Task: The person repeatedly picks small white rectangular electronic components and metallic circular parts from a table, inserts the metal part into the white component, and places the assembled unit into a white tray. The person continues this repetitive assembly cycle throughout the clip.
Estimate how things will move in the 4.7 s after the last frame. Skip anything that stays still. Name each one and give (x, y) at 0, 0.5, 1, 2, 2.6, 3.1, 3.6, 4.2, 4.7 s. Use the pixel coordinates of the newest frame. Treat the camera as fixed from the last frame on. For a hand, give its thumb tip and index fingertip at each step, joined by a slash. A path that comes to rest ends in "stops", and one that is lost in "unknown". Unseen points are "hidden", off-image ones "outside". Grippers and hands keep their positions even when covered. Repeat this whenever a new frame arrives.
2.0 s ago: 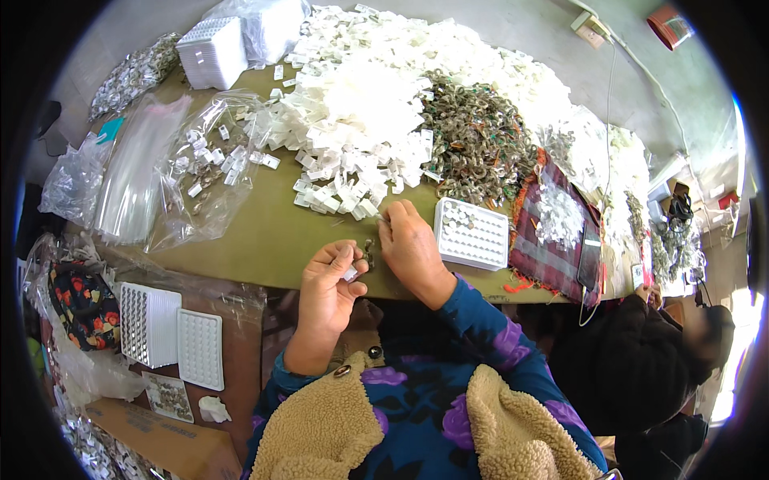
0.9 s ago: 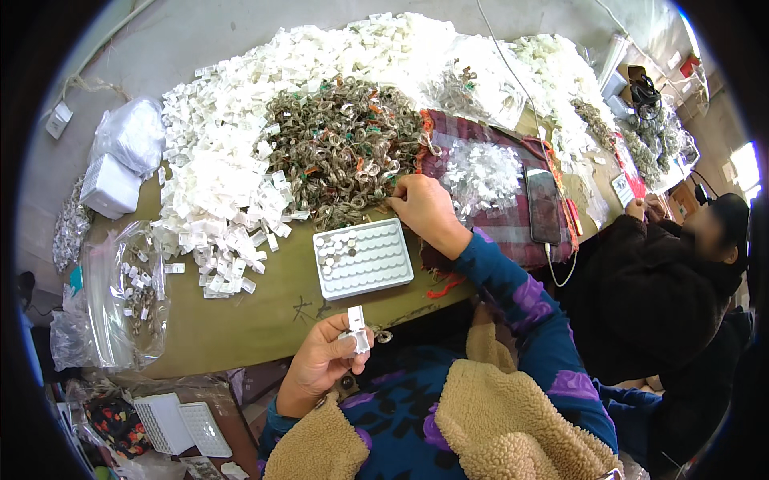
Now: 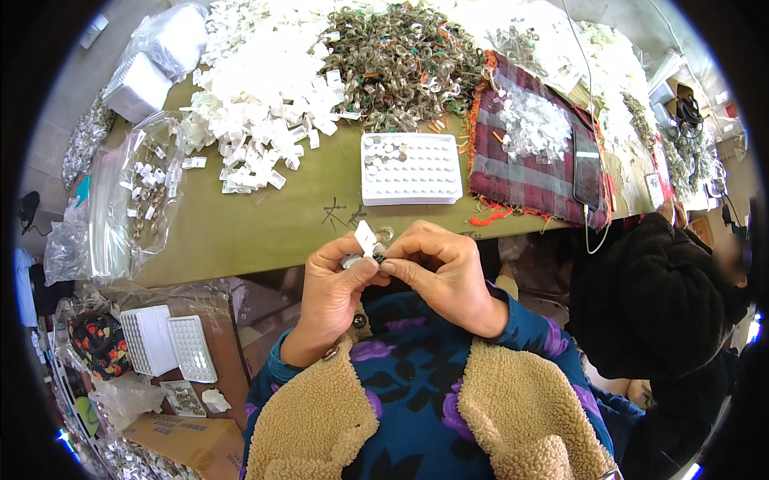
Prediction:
white hinged plastic battery case: (367, 241) (359, 246) (359, 250) (367, 241) (388, 237) (357, 220) (355, 220) (347, 209) (362, 215)
white hinged plastic battery case: (350, 260) (346, 259) (353, 265) (367, 278) (363, 261) (336, 241) (333, 239) (329, 234) (343, 245)
coiled wire with small circuit board: (380, 254) (379, 248) (387, 251) (416, 258) (397, 268) (379, 243) (379, 240) (372, 232) hidden
silver button cell battery: hidden hidden hidden hidden hidden hidden (391, 159) (374, 192) (358, 226)
left hand: (366, 258)/(371, 243) (379, 259)/(372, 237) (379, 258)/(360, 246) (357, 247)/(380, 232) (387, 256)/(393, 248) (350, 231)/(361, 221) (347, 227)/(359, 219) (338, 224)/(345, 212) (352, 234)/(361, 223)
right hand: (385, 266)/(387, 255) (388, 264)/(383, 248) (398, 258)/(400, 251) (405, 255)/(407, 245) (399, 253)/(406, 248) (407, 168)/(392, 149) (398, 168)/(394, 159) (399, 173)/(392, 165) (378, 238)/(365, 223)

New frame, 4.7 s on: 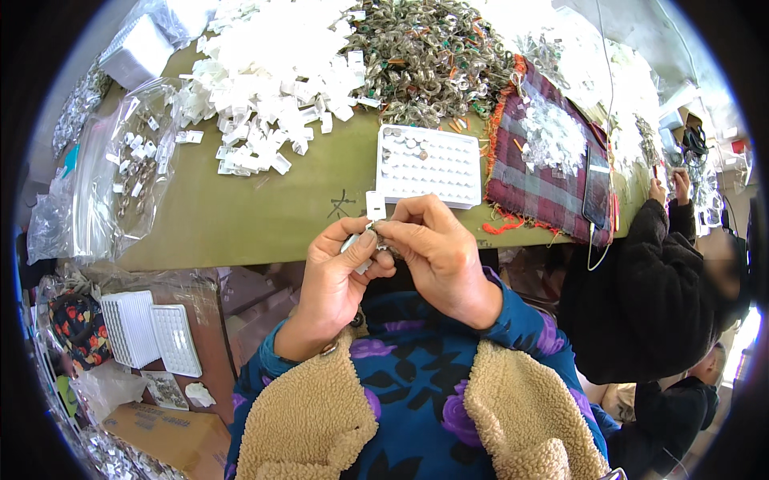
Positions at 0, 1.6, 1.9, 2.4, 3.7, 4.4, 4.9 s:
white hinged plastic battery case: (376, 214) (368, 209) (352, 216) (354, 206) (394, 252) (427, 245) (450, 256)
white hinged plastic battery case: (351, 244) (344, 243) (333, 233) (333, 225) (368, 263) hidden hidden
coiled wire with small circuit board: hidden hidden (384, 252) (380, 233) (403, 292) (444, 273) (468, 262)
silver button cell battery: hidden hidden hidden (385, 195) (392, 256) hidden hidden
left hand: (362, 233)/(372, 222) (365, 232)/(373, 226) (351, 226)/(358, 220) (345, 215)/(352, 210) (383, 256)/(392, 258) (416, 234)/(420, 240) (446, 245)/(445, 246)
right hand: (392, 240)/(381, 224) (392, 242)/(382, 228) (407, 176)/(395, 153) (393, 201)/(384, 182) (388, 247)/(394, 233) (437, 266)/(452, 246) (533, 184)/(526, 171)

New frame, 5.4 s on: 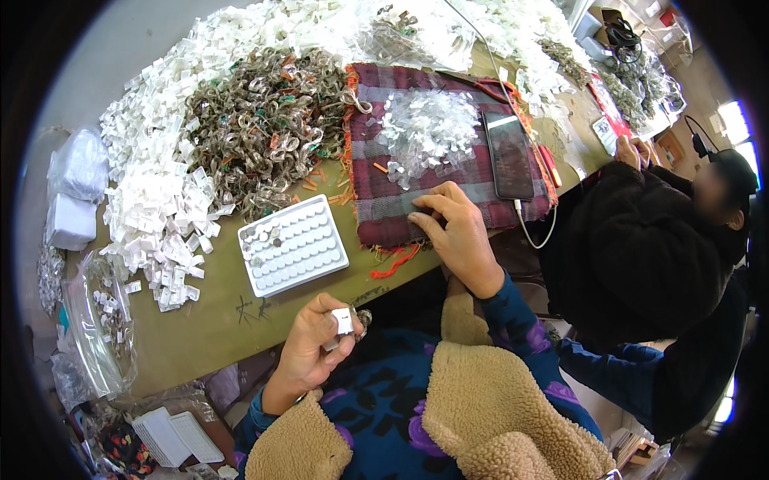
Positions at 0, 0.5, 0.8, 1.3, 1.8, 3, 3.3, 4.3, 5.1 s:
white hinged plastic battery case: (342, 322) (330, 309) (313, 333) (311, 324) (306, 321) (279, 310) (309, 344) hidden hidden
white hinged plastic battery case: (330, 344) (319, 339) (292, 341) (292, 336) (287, 335) hidden hidden (236, 290) (226, 330)
coiled wire with small circuit board: (364, 318) (346, 306) hidden hidden hidden hidden hidden hidden hidden
coiled wire with small circuit board: hidden hidden hidden hidden hidden hidden hidden (251, 202) (263, 335)
left hand: (327, 316)/(340, 309) (313, 312)/(325, 294) (296, 335)/(309, 315) (304, 325)/(309, 310) (301, 324)/(309, 311) (274, 324)/(261, 317) (302, 350)/(306, 336) (232, 301)/(247, 283) (223, 344)/(237, 322)
right hand: (419, 216)/(422, 209) (381, 269)/(379, 268) (320, 321)/(321, 318) (324, 317)/(314, 317) (321, 317)/(314, 317) (283, 327)/(279, 312) (314, 346)/(305, 341) (243, 194)/(248, 187) (278, 328)/(268, 327)

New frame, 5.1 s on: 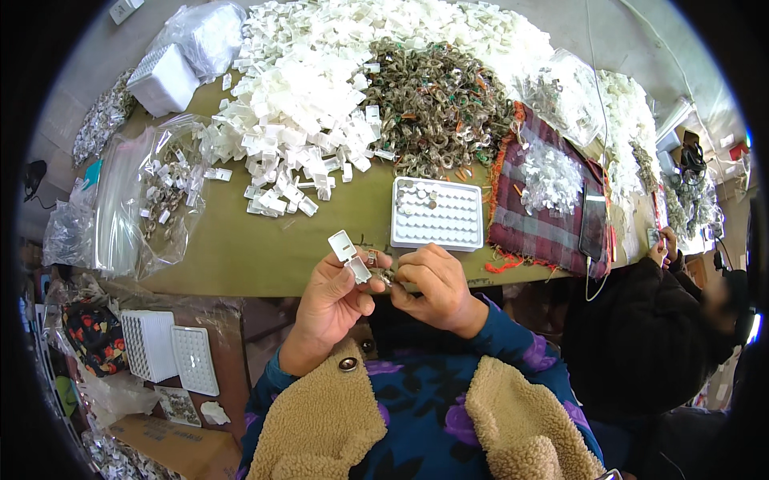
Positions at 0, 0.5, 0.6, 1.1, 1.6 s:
white hinged plastic battery case: (350, 257) (363, 267) (371, 273) (376, 264) (386, 268)
coiled wire with small circuit board: (387, 277) (386, 258) (389, 262) (396, 279) (408, 279)
left hand: (342, 269)/(365, 254) (375, 281)/(373, 255) (380, 286)/(378, 259) (379, 277)/(382, 262) (393, 286)/(394, 265)
right hand: (395, 278)/(399, 271) (404, 281)/(407, 268) (406, 271)/(403, 256) (406, 287)/(397, 273) (416, 287)/(419, 274)

